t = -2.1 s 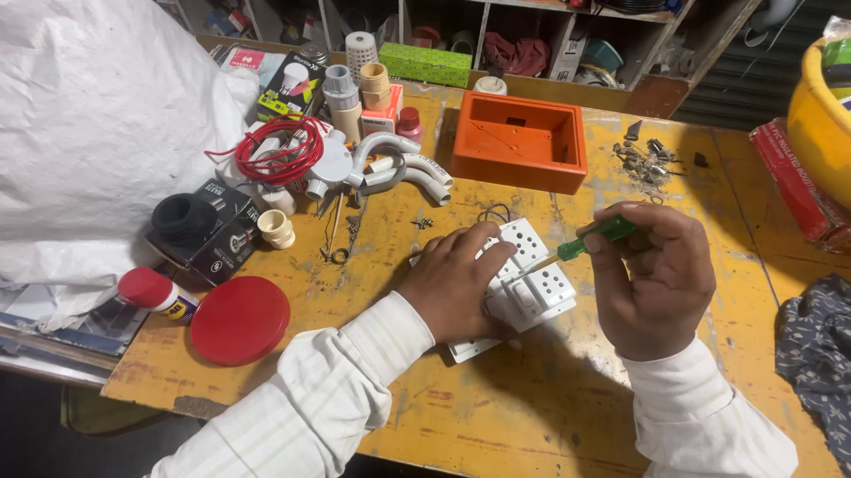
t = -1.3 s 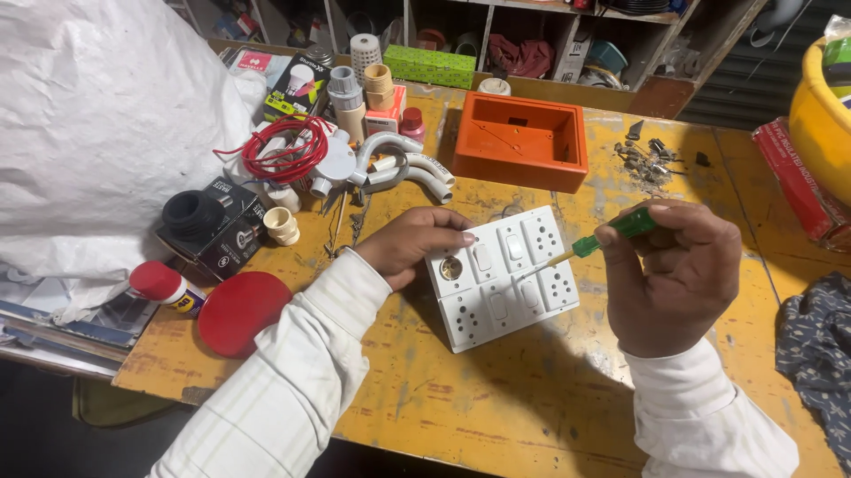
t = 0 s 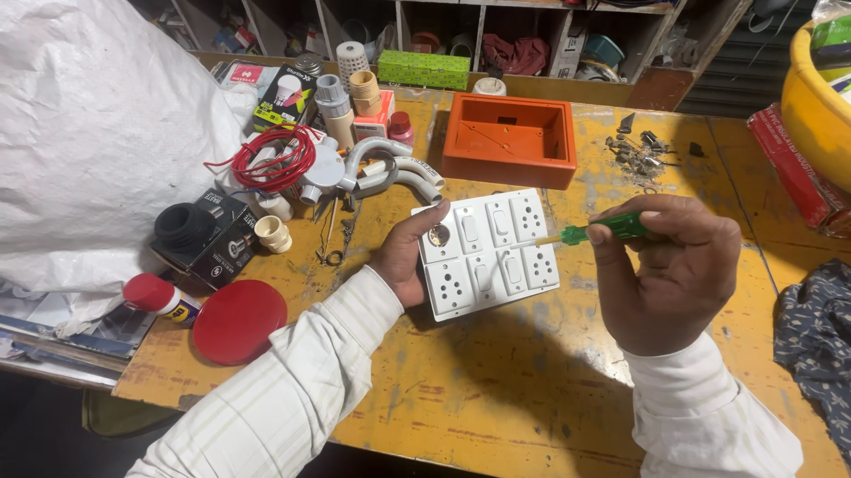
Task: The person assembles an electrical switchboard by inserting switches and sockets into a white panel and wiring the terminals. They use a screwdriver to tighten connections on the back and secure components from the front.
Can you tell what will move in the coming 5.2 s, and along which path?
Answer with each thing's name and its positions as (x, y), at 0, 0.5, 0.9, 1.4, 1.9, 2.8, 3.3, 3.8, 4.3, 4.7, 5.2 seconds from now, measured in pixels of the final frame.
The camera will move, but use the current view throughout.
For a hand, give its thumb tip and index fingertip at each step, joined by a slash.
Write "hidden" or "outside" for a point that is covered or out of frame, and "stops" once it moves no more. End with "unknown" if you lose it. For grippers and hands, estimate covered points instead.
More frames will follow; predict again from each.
green-handled screwdriver: (570, 236) (563, 239) (564, 240) (564, 236) (561, 233) (564, 237) (567, 232) (646, 202) (597, 256) stops
small metal screw: hidden hidden hidden hidden hidden hidden hidden hidden hidden (421, 219) (453, 230)
left hand: (444, 204)/(481, 212) (446, 203)/(477, 211) (457, 229)/(481, 223) (454, 242)/(481, 228) (452, 242)/(478, 228) (452, 246)/(479, 230) (452, 244)/(479, 231) (466, 232)/(478, 226) (455, 225)/(440, 221) (413, 215)/(416, 213) (423, 208)/(423, 206)
right hand: (599, 230)/(657, 221) (596, 232)/(646, 229) (592, 228)/(644, 220) (601, 233)/(634, 224) (606, 224)/(634, 219) (605, 221)/(638, 220) (591, 228)/(631, 213) (702, 185)/(732, 183) (619, 284)/(626, 268) (592, 243)/(606, 236) (592, 208)/(594, 200)

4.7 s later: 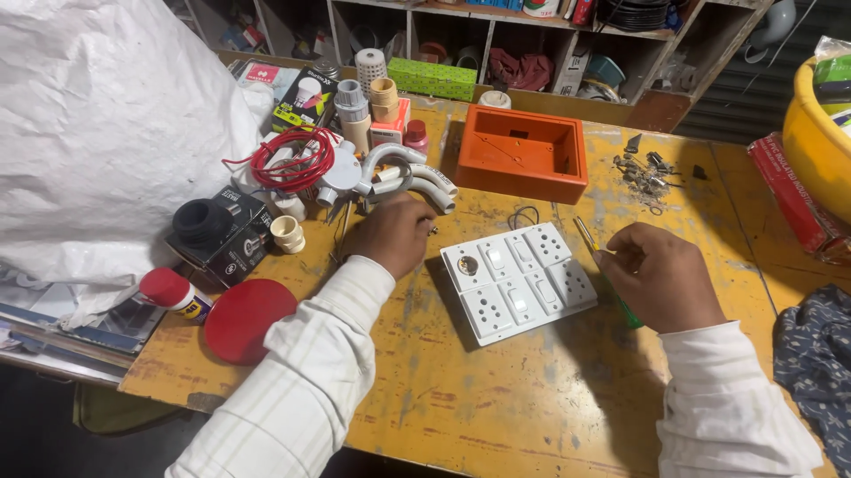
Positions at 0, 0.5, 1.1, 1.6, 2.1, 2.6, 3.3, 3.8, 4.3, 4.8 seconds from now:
small metal screw: (433, 230) (467, 242) (519, 260) (519, 267) (521, 263) (519, 262) (520, 262) (540, 253) (559, 244) (561, 238)
left hand: (426, 226)/(429, 224) (436, 219)/(436, 217) (512, 265)/(511, 252) (510, 272)/(509, 250) (517, 259)/(516, 240) (512, 263)/(515, 244) (513, 257)/(516, 243) (496, 242)/(492, 229) (566, 230)/(547, 212) (566, 227)/(546, 228)
right hand: (603, 258)/(615, 251) (604, 224)/(607, 216) (525, 268)/(531, 261) (532, 275)/(529, 266) (527, 273)/(531, 265) (526, 273)/(531, 267) (524, 278)/(531, 270) (578, 247)/(581, 243) (572, 257)/(564, 240) (577, 243)/(562, 244)

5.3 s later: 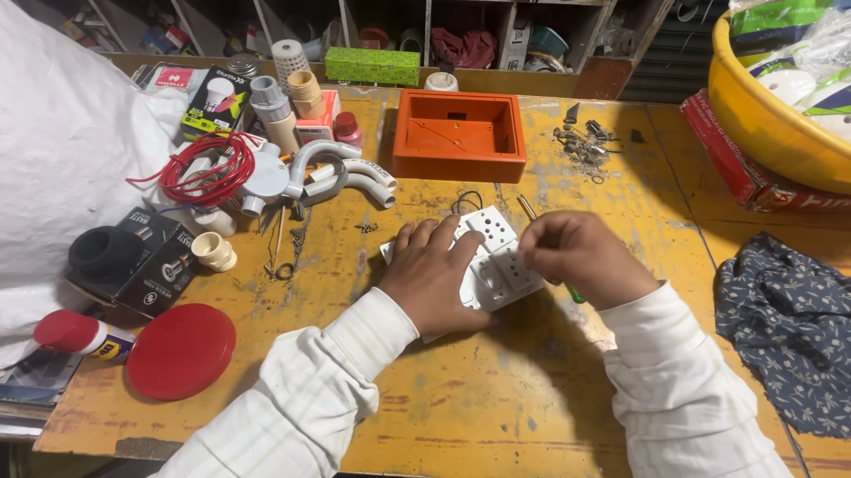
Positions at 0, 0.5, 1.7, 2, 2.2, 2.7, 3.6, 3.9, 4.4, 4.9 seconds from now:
white switchboard panel: (468, 268) (453, 247) (447, 218) (442, 216) (448, 210) (455, 215) (460, 276) (465, 298) (458, 306) (452, 314)
small metal screw: (520, 254) hidden (533, 227) hidden hidden hidden hidden hidden hidden hidden
left hand: (483, 324)/(475, 237) (480, 302)/(472, 224) (478, 272)/(455, 204) (475, 268)/(454, 202) (480, 263)/(459, 196) (484, 269)/(466, 208) (433, 235)/(454, 225) (447, 257)/(475, 252) (439, 259)/(468, 254) (437, 259)/(466, 255)
right hand: (527, 262)/(523, 254) (506, 285)/(503, 274) (541, 236)/(542, 237) (505, 244)/(511, 264) (504, 238)/(502, 251) (505, 243)/(501, 243) (561, 234)/(571, 199) (524, 233)/(545, 203) (496, 258)/(493, 241) (490, 261)/(496, 224)

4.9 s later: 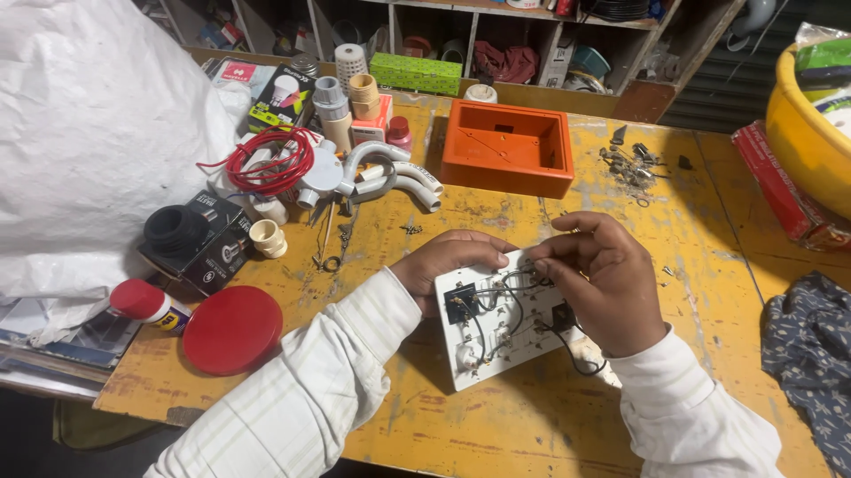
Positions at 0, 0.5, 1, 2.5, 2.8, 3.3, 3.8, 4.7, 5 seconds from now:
right hand: (548, 264)/(558, 228) (543, 267)/(557, 235) (542, 271)/(554, 239) (549, 260)/(567, 231) (555, 271)/(542, 263) (563, 266)/(548, 257) (566, 267)/(550, 260) (557, 271)/(545, 260) (551, 269)/(553, 261)

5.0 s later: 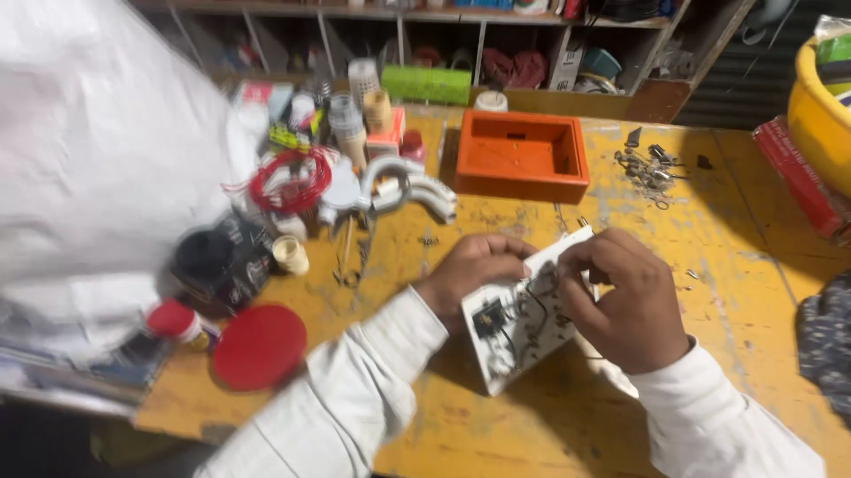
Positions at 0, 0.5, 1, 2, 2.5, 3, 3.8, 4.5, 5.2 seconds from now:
white switchboard panel: (527, 309) (540, 304) (553, 284) (537, 226) (532, 229) (534, 240) (539, 266) stops
green-handled screwdriver: (582, 228) (582, 228) (582, 228) (582, 228) (582, 228) (658, 235) (633, 238) (601, 220) (573, 217)
left hand: (520, 269)/(538, 262) (543, 272)/(557, 257) (553, 285)/(570, 260) (495, 223)/(466, 215) (494, 232)/(502, 228) (489, 238)/(501, 235) (499, 250)/(511, 246) (500, 255)/(507, 248) (501, 261)/(513, 255)
right hand: (567, 275)/(569, 267) (565, 270)/(580, 267) (646, 219)/(628, 259) (570, 260)/(581, 254) (515, 292)/(542, 279) (671, 236)/(693, 210) (667, 237)/(741, 231) (658, 203)/(686, 191) (631, 186)/(646, 181)

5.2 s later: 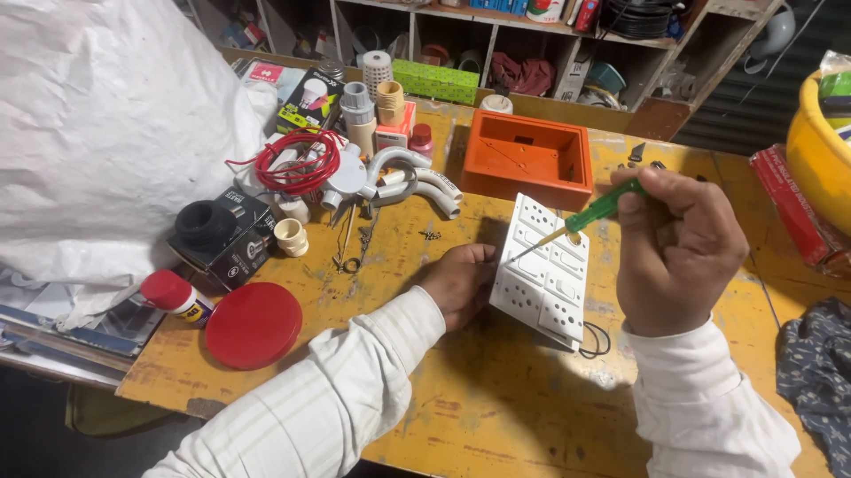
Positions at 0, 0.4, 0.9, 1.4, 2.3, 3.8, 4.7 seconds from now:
green-handled screwdriver: (576, 223) (561, 222) (556, 228) (562, 229) (574, 231) (602, 259) (580, 269)
left hand: (502, 266)/(513, 260) (501, 261)/(513, 259) (504, 267)/(515, 263) (503, 267)/(512, 260) (501, 265)/(513, 258) (511, 280)/(505, 244) (509, 280)/(505, 240)
right hand: (634, 195)/(648, 190) (598, 192)/(622, 186) (597, 192)/(614, 201) (597, 208)/(629, 204) (594, 219)/(628, 208) (631, 245)/(672, 243) (596, 262)/(649, 252)

